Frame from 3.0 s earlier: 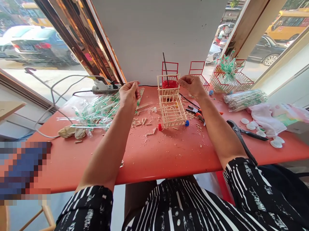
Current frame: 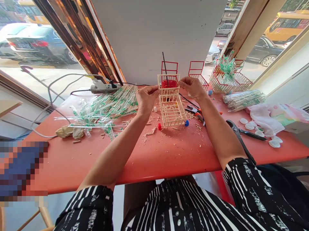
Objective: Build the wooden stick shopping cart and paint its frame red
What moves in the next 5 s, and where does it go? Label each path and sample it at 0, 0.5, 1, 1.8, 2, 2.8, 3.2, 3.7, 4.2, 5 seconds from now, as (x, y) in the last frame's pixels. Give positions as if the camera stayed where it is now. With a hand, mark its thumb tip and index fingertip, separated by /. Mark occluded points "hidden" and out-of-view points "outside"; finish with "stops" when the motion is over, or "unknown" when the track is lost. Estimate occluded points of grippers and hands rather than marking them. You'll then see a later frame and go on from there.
left hand: (160, 91)/(160, 87) (161, 90)/(160, 88) (160, 91)/(159, 87) (161, 90)/(160, 87) (161, 90)/(160, 87) (160, 90)/(160, 87) (162, 90)/(161, 88) (164, 93)/(162, 92) (145, 79)/(145, 91) (145, 82)/(141, 91)

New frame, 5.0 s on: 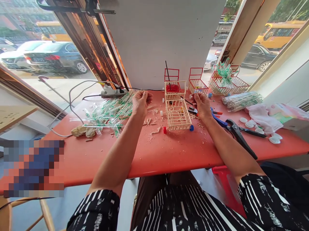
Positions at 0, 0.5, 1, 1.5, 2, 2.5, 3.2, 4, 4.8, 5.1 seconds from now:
left hand: (150, 86)/(147, 94) (151, 89)/(150, 89) (168, 88)/(164, 93) (169, 92)/(165, 93) (169, 90)/(165, 93) (170, 94)/(166, 94) (169, 94)/(165, 95) (169, 92)/(165, 95) (167, 94)/(167, 97) (167, 93)/(168, 97)
right hand: (193, 89)/(192, 97) (190, 83)/(187, 86) (183, 86)/(183, 94) (183, 87)/(183, 93) (183, 86)/(183, 94) (183, 86)/(183, 94) (182, 88)/(183, 96) (183, 90)/(182, 95) stops

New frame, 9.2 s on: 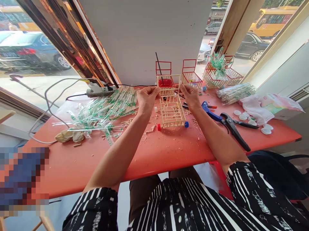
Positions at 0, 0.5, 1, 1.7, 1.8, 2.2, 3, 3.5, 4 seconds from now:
left hand: (161, 85)/(159, 90) (161, 83)/(159, 91) (162, 86)/(160, 90) (142, 80)/(141, 87) (139, 87)/(140, 92) (146, 89)/(143, 97) (147, 89)/(143, 96) (147, 88)/(142, 96) (147, 87)/(143, 94)

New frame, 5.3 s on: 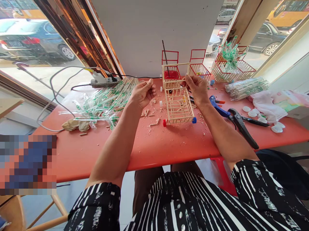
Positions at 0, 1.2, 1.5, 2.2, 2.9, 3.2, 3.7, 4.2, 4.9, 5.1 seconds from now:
left hand: (156, 76)/(149, 84) (159, 80)/(157, 75) (163, 80)/(159, 80) (165, 80)/(160, 86) (165, 79)/(162, 81) stops

